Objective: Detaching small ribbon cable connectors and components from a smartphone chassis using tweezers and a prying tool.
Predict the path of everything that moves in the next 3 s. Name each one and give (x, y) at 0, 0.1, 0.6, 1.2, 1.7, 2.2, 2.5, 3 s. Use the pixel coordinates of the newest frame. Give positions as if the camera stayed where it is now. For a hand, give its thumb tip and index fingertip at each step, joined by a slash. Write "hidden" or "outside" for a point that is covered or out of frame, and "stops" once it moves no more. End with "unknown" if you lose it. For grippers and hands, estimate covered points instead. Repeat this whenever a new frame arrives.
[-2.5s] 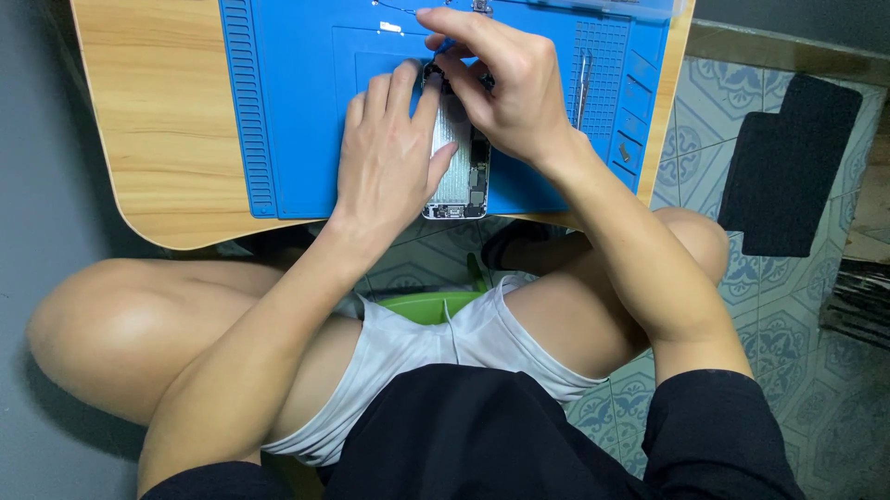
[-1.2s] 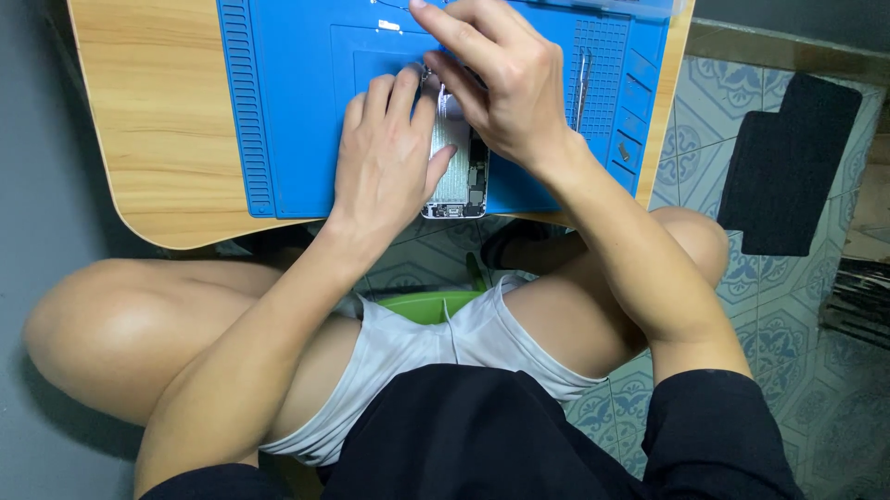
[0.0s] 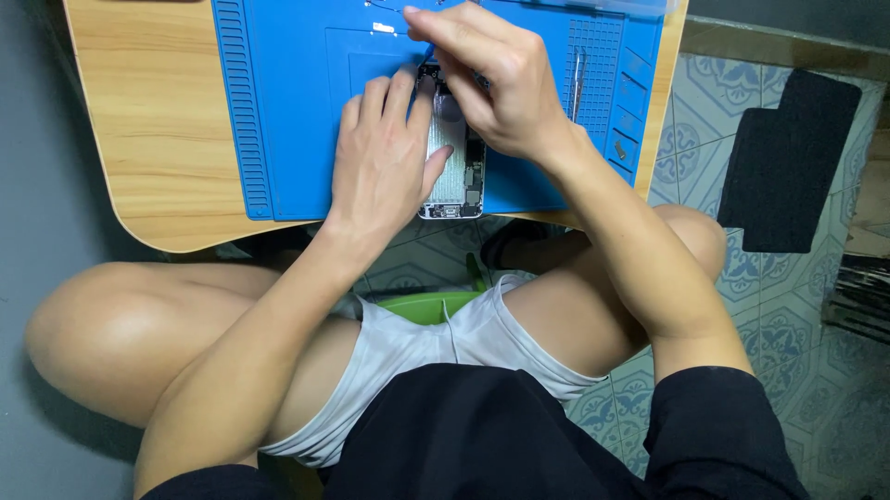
left hand: (448, 148)/(426, 79) (447, 149)/(419, 105) (450, 146)/(424, 88) (449, 148)/(426, 84) (446, 148)/(424, 91) (447, 147)/(424, 83) (444, 148)/(423, 89) (446, 146)/(421, 96)
right hand: (440, 46)/(410, 14) (418, 59)/(402, 22) (438, 42)/(411, 11) (429, 37)/(415, 11) (442, 39)/(415, 17) (432, 37)/(418, 6) (431, 40)/(418, 8) (423, 46)/(412, 21)

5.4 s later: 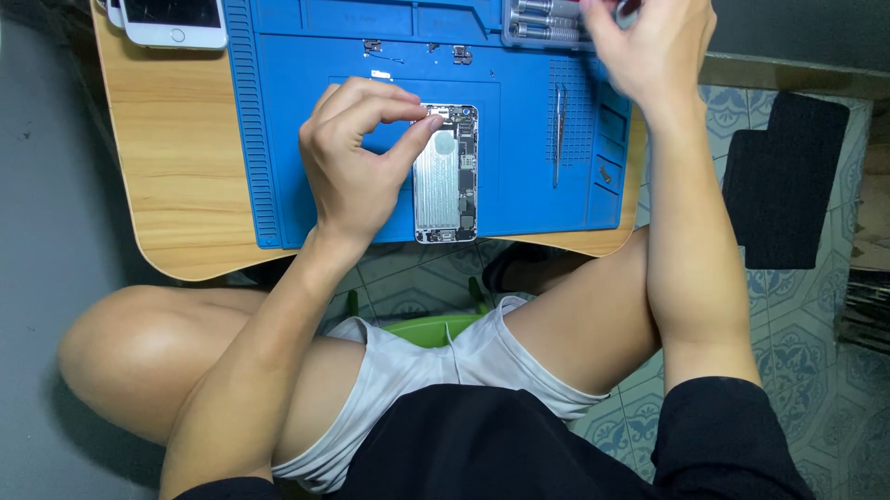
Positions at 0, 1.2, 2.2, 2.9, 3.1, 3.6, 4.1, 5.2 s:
curved metal tweezers: (558, 133) (583, 122) (539, 111) (533, 107) (534, 103) (532, 97) (531, 98) (369, 18)
left hand: (440, 112)/(426, 115) (450, 116)/(428, 127) (457, 126)/(442, 134) (459, 133)/(445, 139) (461, 134)/(447, 141) (459, 131)/(449, 141) (458, 130)/(438, 132) (442, 176)/(412, 148)

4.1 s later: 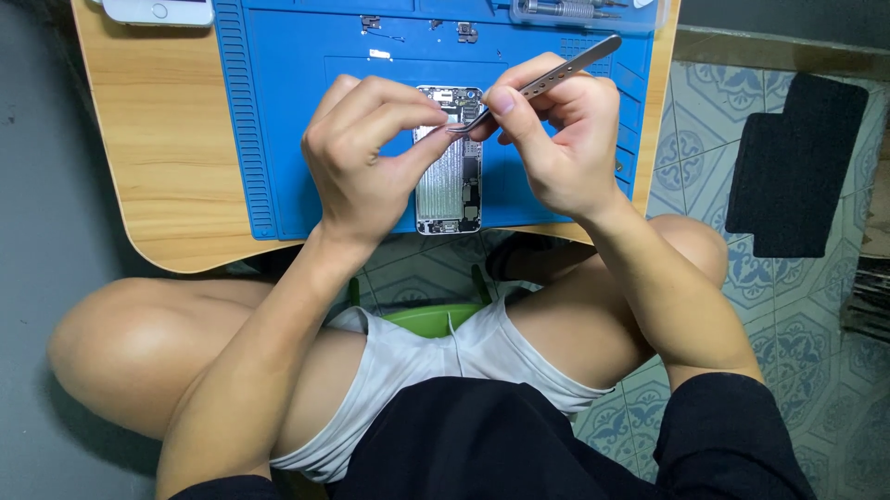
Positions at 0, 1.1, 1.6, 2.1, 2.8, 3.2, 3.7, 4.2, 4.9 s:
curved metal tweezers: (542, 82) outside outside (464, 94) (459, 91) (464, 88) (467, 69) (471, 74) (430, 20)
left hand: (464, 117)/(442, 119) (445, 164)/(414, 134) (444, 167)/(415, 118) (452, 163)/(407, 102) (451, 162)/(407, 100) (452, 162)/(407, 101) (452, 164)/(407, 100) (452, 164)/(407, 100) (447, 167)/(409, 115)
right hand: (497, 89)/(487, 109) outside/(339, 8) outside/(371, 10) (441, 88)/(438, 88) (434, 88)/(433, 90) (437, 87)/(436, 88) (436, 75)/(438, 90) (442, 77)/(443, 90) (397, 23)/(396, 45)

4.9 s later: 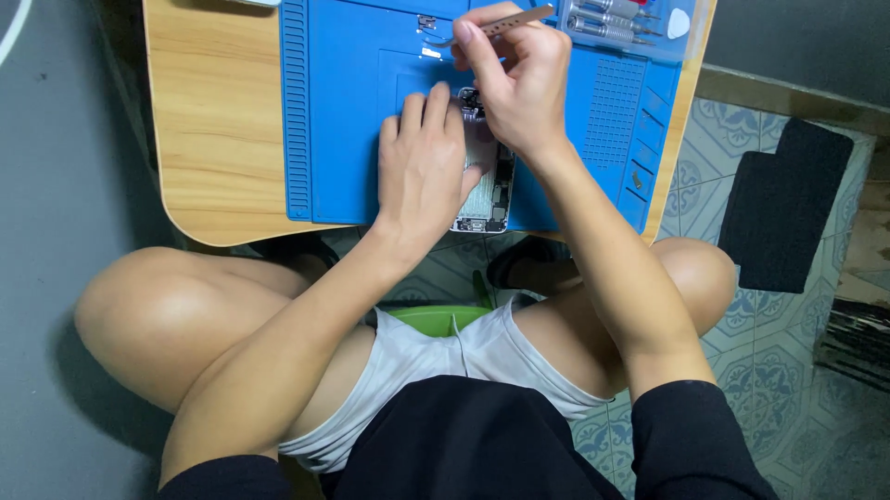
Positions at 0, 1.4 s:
curved metal tweezers: (495, 26) (593, 99)
left hand: (478, 168)/(451, 115) (487, 164)/(456, 95)
right hand: (466, 25)/(457, 46) (578, 92)/(569, 80)

